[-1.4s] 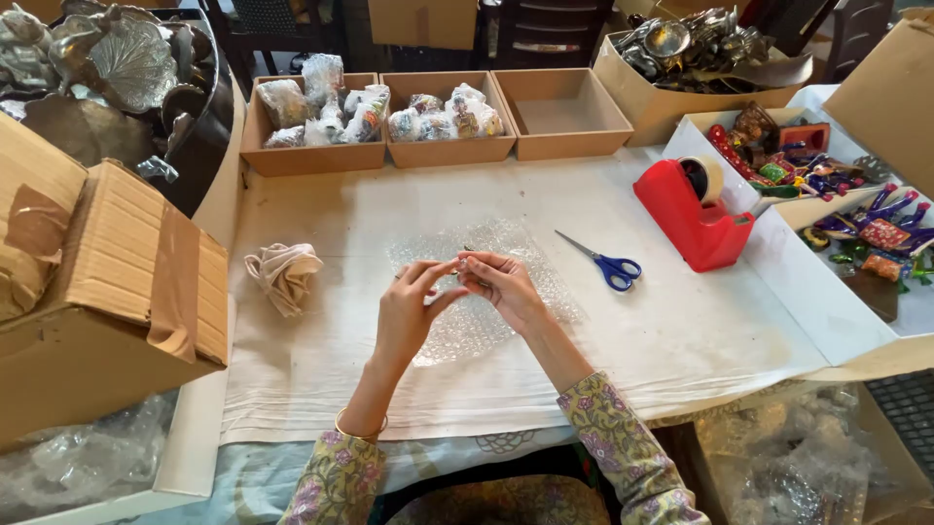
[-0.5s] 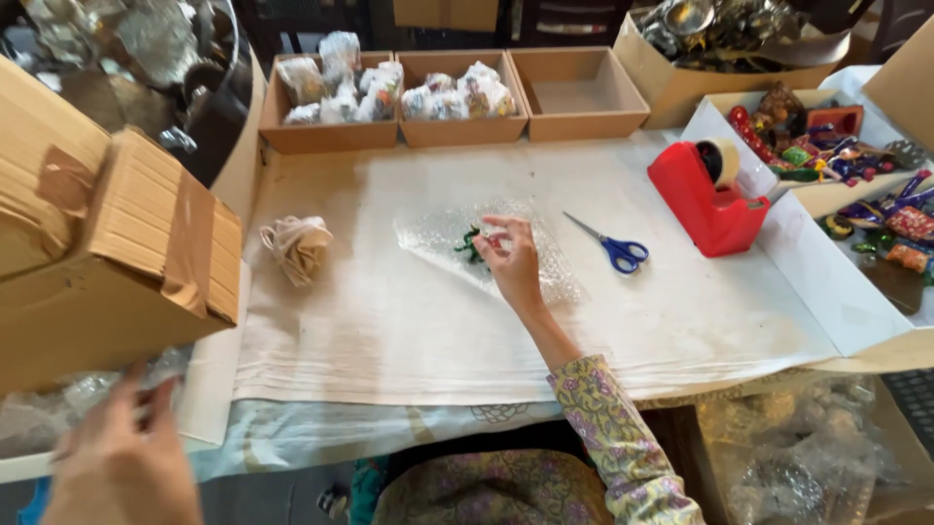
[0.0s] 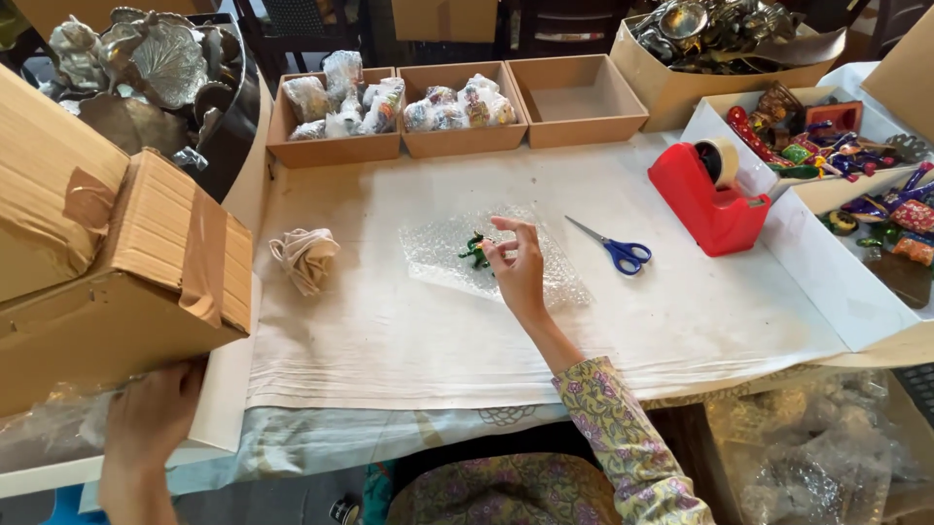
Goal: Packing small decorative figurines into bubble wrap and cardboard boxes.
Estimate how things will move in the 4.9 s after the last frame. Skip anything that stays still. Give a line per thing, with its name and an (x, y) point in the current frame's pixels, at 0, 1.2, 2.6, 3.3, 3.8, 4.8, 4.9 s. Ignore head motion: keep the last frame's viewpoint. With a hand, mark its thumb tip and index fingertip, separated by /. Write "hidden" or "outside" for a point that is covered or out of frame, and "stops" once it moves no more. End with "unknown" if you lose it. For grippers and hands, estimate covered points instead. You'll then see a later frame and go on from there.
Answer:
clear bubble wrap sheet: (482, 258) (498, 283) (474, 272) stops
blue-handled scissors: (614, 248) (631, 250) (629, 258) (609, 242) (608, 243) (596, 239) (596, 238)
left hand: (196, 367)/(188, 376) (467, 288)/(439, 252) (565, 233)/(562, 230) (567, 225)/(566, 226) stops
right hand: (485, 243)/(493, 223) (644, 252)/(644, 245) (637, 287)/(658, 279) (621, 268)/(645, 261) (625, 268)/(646, 261) (615, 257)/(633, 252) (616, 256)/(632, 251)

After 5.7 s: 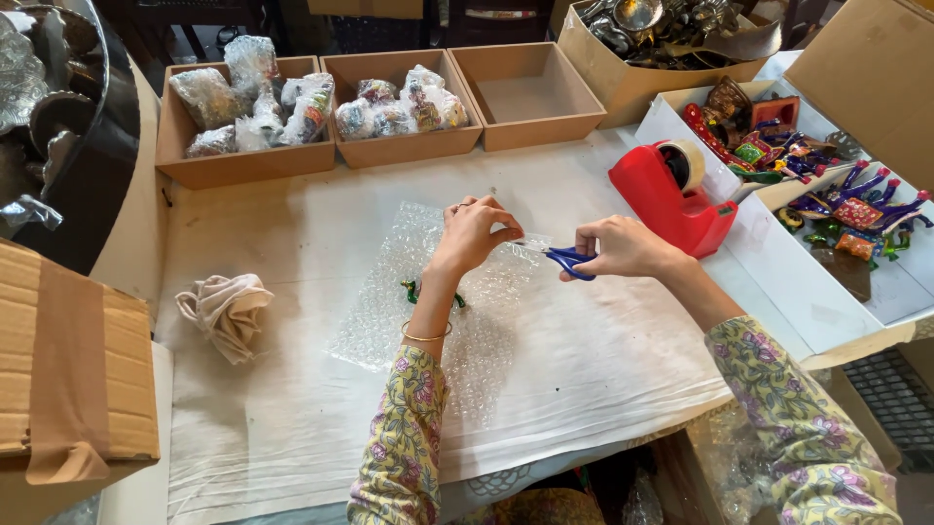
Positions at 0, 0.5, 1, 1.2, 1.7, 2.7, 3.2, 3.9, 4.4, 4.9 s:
blue-handled scissors: (558, 257) (556, 256) (544, 254) (544, 252) (548, 253) (531, 248) (523, 249) (514, 248) (504, 248) (501, 248)
left hand: (519, 238)/(518, 234) (504, 231)/(506, 227) (512, 233)/(513, 229) (511, 232)/(512, 228) (487, 229)/(485, 222) (484, 213)/(484, 205) (476, 223)/(472, 216) (449, 187)/(431, 159) (429, 198)/(431, 197) (430, 197)/(427, 198)
right hand: (565, 277)/(592, 263) (573, 270)/(592, 260) (552, 277)/(580, 263) (559, 270)/(582, 260) (558, 271)/(583, 259) (547, 263)/(568, 254) (527, 275)/(556, 255) (521, 271)/(553, 254) (507, 273)/(543, 255) (506, 274)/(538, 259)

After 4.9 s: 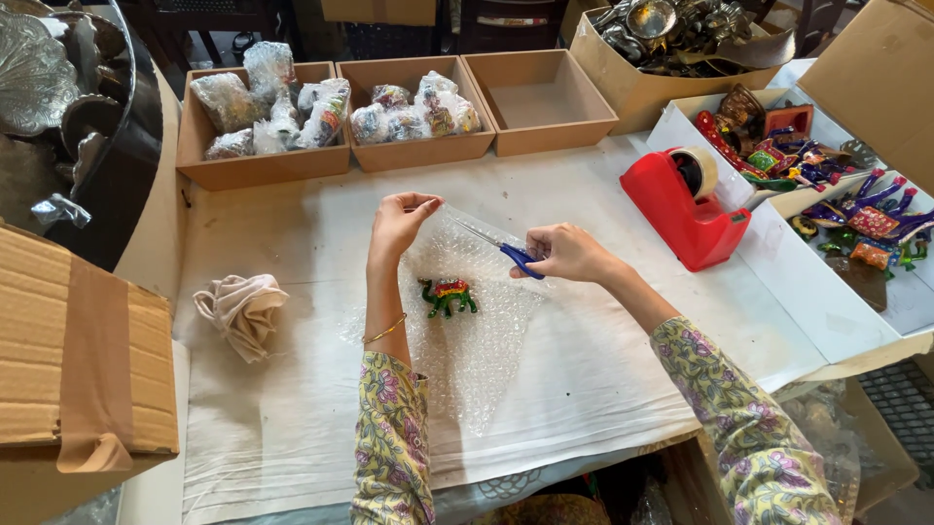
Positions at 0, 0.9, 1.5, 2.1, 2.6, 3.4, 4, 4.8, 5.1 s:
clear bubble wrap sheet: (460, 309) (461, 312) (461, 312) (451, 331) stops
blue-handled scissors: (508, 251) (505, 252) (502, 251) (510, 250) (641, 263) (651, 273) stops
narrow strip of taped bubble wrap: hidden hidden hidden (475, 202) (471, 187) (470, 232) (516, 235) outside hidden
left hand: (438, 200)/(435, 201) (451, 210)/(446, 210) (450, 208)/(443, 208) (455, 189)/(447, 185) (461, 161)/(459, 159) (464, 203)/(452, 202) (517, 249)/(511, 238) outside outside
right hand: (512, 277)/(545, 263) (509, 278)/(542, 262) (503, 278)/(540, 260) (519, 277)/(550, 256) (654, 275)/(670, 274) (498, 266)/(490, 268) (523, 241)/(519, 232) (511, 253)/(514, 250) (510, 258)/(514, 254)

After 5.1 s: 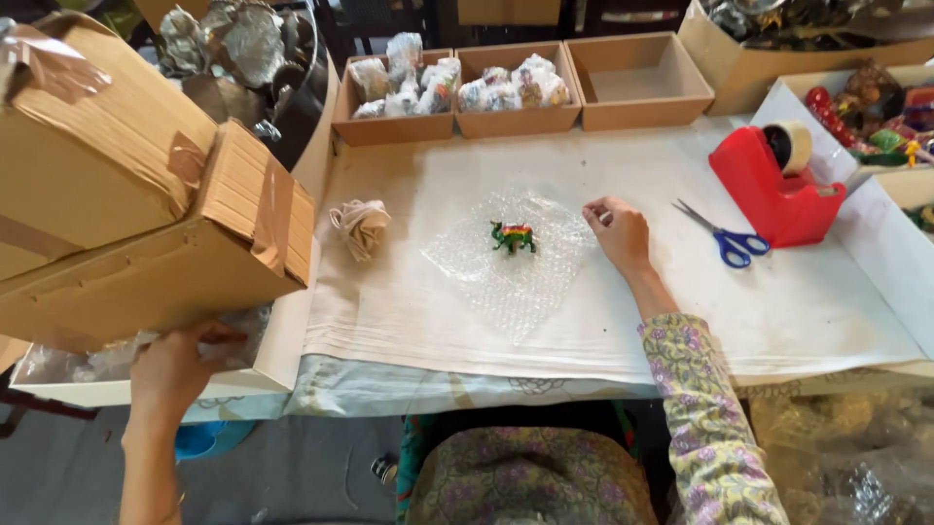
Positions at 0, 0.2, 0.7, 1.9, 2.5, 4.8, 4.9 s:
green painted elephant figurine: (512, 235) (512, 235) (512, 235) (512, 235) (549, 212) (531, 235) (534, 233)
left hand: (236, 342)/(229, 338) (243, 342)/(235, 334) (200, 329)/(184, 334) (528, 270)/(493, 213) (532, 269)/(482, 215) unknown
right hand: (585, 213)/(589, 210) (583, 210)/(585, 208) (582, 213)/(584, 210) (559, 220)/(566, 204) (533, 229)/(546, 203) (523, 245)/(531, 220) (523, 254)/(532, 219)

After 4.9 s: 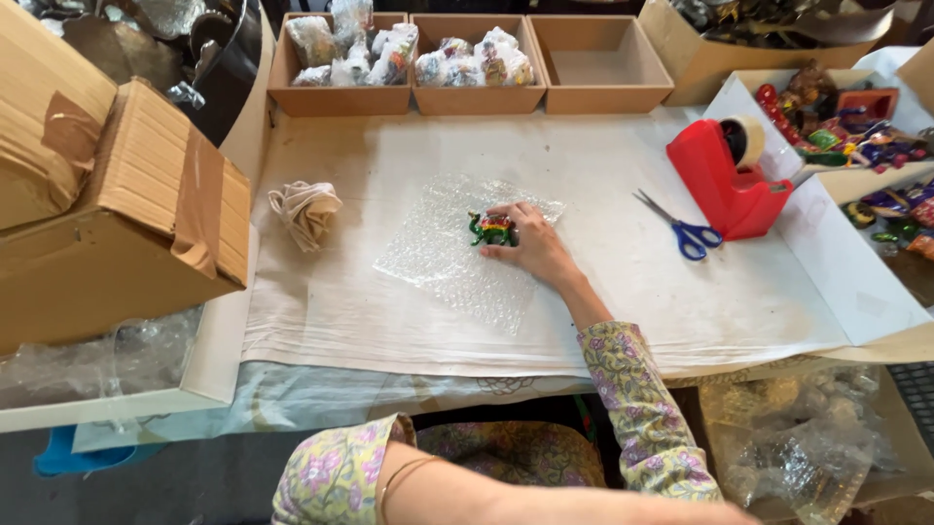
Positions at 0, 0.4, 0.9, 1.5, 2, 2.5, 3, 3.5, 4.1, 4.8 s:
green painted elephant figurine: (493, 229) (505, 219) (506, 210) (490, 230) (494, 232) stops
clear bubble wrap sheet: (468, 251) (468, 251) (484, 243) (487, 240) (486, 243) (487, 240) (488, 231) (486, 224) stops
left hand: outside/(859, 513) (502, 263)/(503, 199) (499, 255)/(467, 216) (455, 237)/(451, 217) (508, 306)/(504, 286) (503, 290)/(499, 283) (494, 268)/(492, 265) (466, 223)/(461, 216) (441, 233)/(426, 205) (489, 248)/(488, 227)
right hand: (481, 250)/(490, 213) (492, 238)/(499, 205) (493, 224)/(511, 191) (493, 238)/(496, 207) (517, 217)/(518, 208) (515, 217)/(513, 212) (529, 209)/(516, 209) (518, 246)/(518, 220) (537, 207)/(537, 200) (549, 205)/(557, 185)

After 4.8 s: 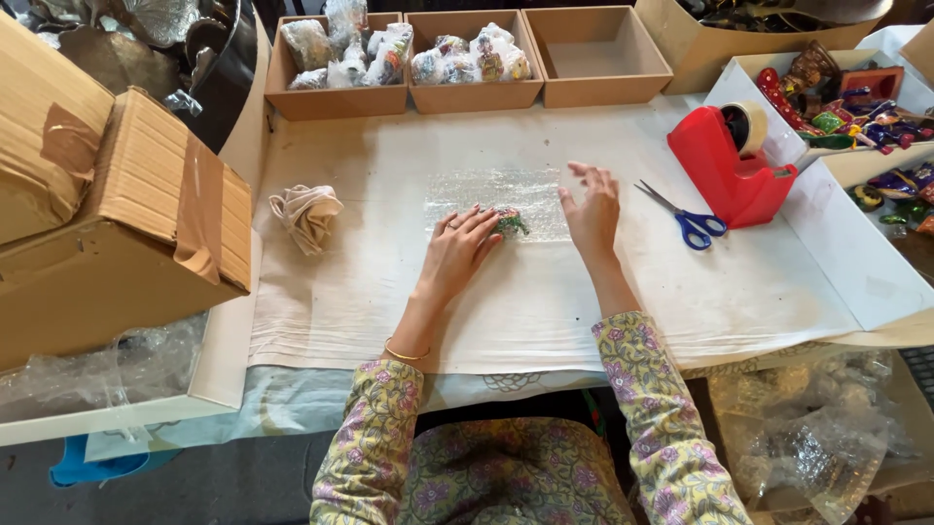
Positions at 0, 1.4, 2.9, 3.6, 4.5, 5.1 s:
green painted elephant figurine: (506, 222) (513, 219) (515, 218) (511, 222) (509, 235) (516, 201)
clear bubble wrap sheet: (498, 207) (508, 203) (523, 207) (513, 220) (510, 228) (493, 174)
left hand: (496, 236)/(495, 215) (484, 212)/(472, 185) (513, 236)/(508, 201) (507, 218)/(505, 212) (500, 220)/(499, 211) (502, 205)/(494, 200)
right hand: (556, 191)/(564, 169) (508, 240)/(501, 198) (516, 239)/(525, 200) (515, 227)/(514, 209) (519, 211)/(518, 206) (545, 187)/(537, 186)

